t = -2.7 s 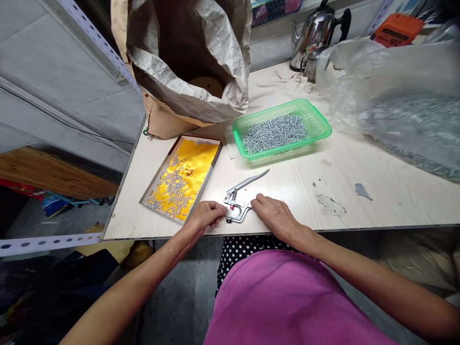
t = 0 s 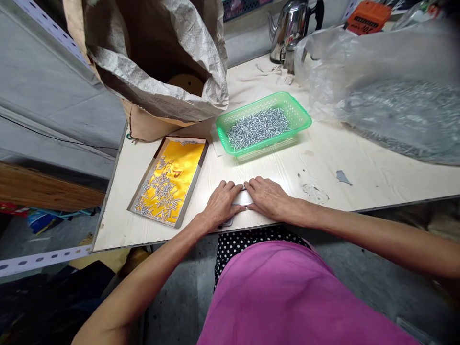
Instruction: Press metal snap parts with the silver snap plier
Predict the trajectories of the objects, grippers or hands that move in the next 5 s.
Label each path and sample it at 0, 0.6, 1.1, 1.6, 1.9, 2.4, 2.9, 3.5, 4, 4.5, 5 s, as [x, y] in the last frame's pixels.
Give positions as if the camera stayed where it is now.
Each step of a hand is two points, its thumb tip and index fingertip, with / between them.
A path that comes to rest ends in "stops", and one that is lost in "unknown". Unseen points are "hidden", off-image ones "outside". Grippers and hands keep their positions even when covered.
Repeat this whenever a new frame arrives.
silver snap plier: [239, 204] [236, 194] [223, 201] [221, 204] [220, 201] [232, 199] [235, 206] [237, 203] [230, 195] [231, 194] [229, 205]
left hand: [245, 208]/[243, 189] [241, 192]/[236, 185] [268, 223]/[261, 205] [265, 222]/[257, 201] [267, 223]/[258, 200] [287, 226]/[274, 200] [182, 210]/[187, 206] [173, 194]/[177, 196] [219, 205]/[216, 210] [226, 206]/[220, 212] [227, 219]/[218, 226]
right hand: [249, 204]/[246, 189] [243, 191]/[242, 183] [244, 178]/[246, 176] [212, 213]/[215, 215] [212, 214]/[211, 216] [214, 208]/[214, 207] [224, 153]/[225, 156] [258, 208]/[254, 206] [251, 196]/[251, 200] [252, 196]/[251, 199] [247, 203]/[247, 206]

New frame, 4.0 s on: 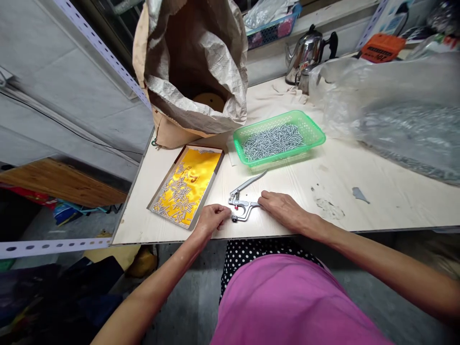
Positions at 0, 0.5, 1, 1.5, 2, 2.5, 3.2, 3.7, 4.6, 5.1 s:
silver snap plier: [244, 201] [245, 201] [242, 211] [241, 214] [240, 214] [240, 214] [240, 214] [250, 214] [249, 204] [251, 211]
left hand: [233, 210]/[229, 215] [240, 212]/[234, 217] [239, 225]/[230, 231] [237, 227]/[231, 234] [238, 228]/[230, 234] [236, 228]/[231, 233] [236, 227]/[231, 233] [251, 219]/[251, 202] [251, 208]/[249, 206] [257, 219]/[247, 202]
right hand: [265, 204]/[264, 208] [265, 204]/[264, 208] [260, 211]/[260, 214] [258, 217]/[257, 215] [256, 217]/[242, 188] [255, 216]/[245, 191] [254, 216]/[248, 198] [254, 217]/[244, 198] unknown

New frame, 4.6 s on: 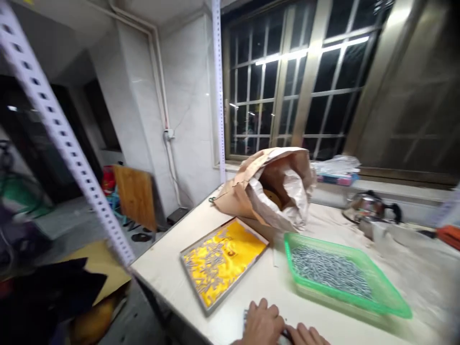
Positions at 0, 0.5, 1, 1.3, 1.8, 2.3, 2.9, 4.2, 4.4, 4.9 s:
silver snap plier: [285, 333] outside outside [266, 343] [268, 329] [274, 336] [269, 334] [272, 325] stops
left hand: [286, 343]/[282, 337] outside/[281, 329] [263, 336]/[263, 323] [243, 319]/[251, 324] [245, 307]/[249, 320] [267, 326]/outside [292, 246]/[288, 247] [259, 292]/[256, 297] [263, 317]/[255, 322] [262, 324]/[252, 331]

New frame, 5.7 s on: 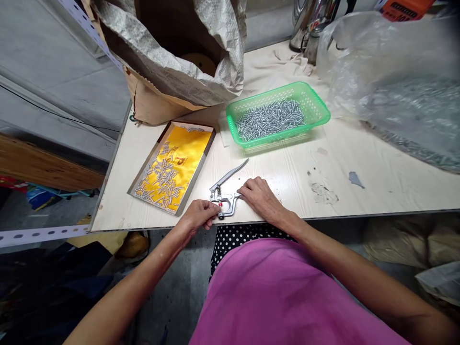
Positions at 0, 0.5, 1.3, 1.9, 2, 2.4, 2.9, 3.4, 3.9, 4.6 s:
silver snap plier: [228, 196] [229, 199] [232, 199] [234, 199] [235, 200] [234, 199] [239, 196] [238, 195] [224, 198] [221, 185]
left hand: [223, 208]/[219, 214] [224, 213]/[222, 219] [228, 213]/[225, 217] [229, 212]/[226, 217] [228, 213]/[226, 217] [225, 212]/[223, 218] [242, 200]/[239, 180] [241, 196]/[238, 189] [268, 220]/[261, 203] [266, 220]/[264, 194]
right hand: [241, 195]/[240, 194] [239, 177]/[229, 172] [239, 172]/[236, 176] [244, 193]/[241, 179] [249, 203]/[245, 174] [255, 202]/[255, 186] [248, 197]/[245, 182] [247, 190]/[248, 189] [246, 169]/[248, 169] [199, 216]/[198, 219]

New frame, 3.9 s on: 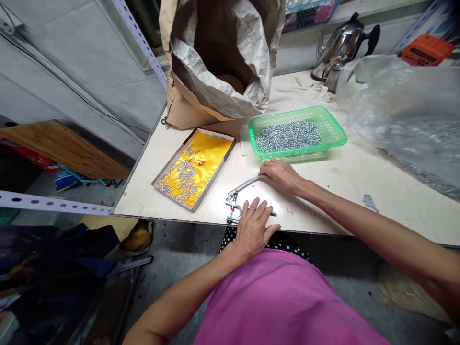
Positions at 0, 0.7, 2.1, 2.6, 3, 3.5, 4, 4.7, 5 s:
silver snap plier: [238, 201] [238, 187] [243, 196] [245, 194] [245, 195] [246, 196] [247, 203] stops
left hand: [279, 227]/[274, 210] [278, 227]/[277, 202] [209, 177]/[210, 178] [234, 197]/[231, 201] [235, 201]/[232, 205] [237, 207]/[230, 205] [241, 217]/[230, 217] stops
right hand: [262, 177]/[264, 178] [217, 211]/[215, 215] [258, 202]/[254, 201] [258, 202]/[254, 200] [257, 202]/[254, 199] [258, 202]/[256, 200] [256, 210]/[255, 184] [257, 212]/[256, 186] [257, 200]/[258, 184]

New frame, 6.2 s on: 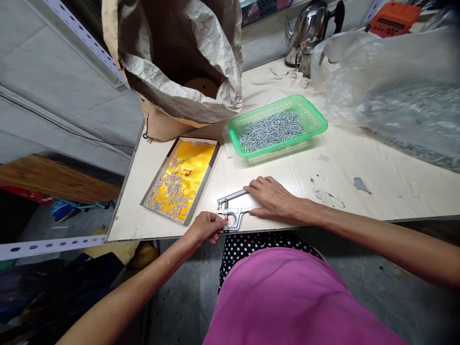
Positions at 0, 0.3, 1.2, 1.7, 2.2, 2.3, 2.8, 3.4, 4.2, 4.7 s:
silver snap plier: [235, 209] [237, 206] [239, 200] [229, 199] [231, 192] [228, 192] [229, 205] [233, 200] [234, 199] [236, 209]
left hand: [229, 221]/[222, 229] [238, 215]/[232, 197] [243, 200]/[235, 194] [271, 222]/[261, 202] [268, 224]/[263, 199] [268, 223]/[263, 198] [183, 174]/[185, 174] [185, 173]/[188, 174] [228, 207]/[224, 213] [231, 221]/[227, 225]
right hand: [249, 211]/[247, 195] [247, 209]/[243, 193] [244, 200]/[243, 190] [247, 175]/[249, 176] unknown

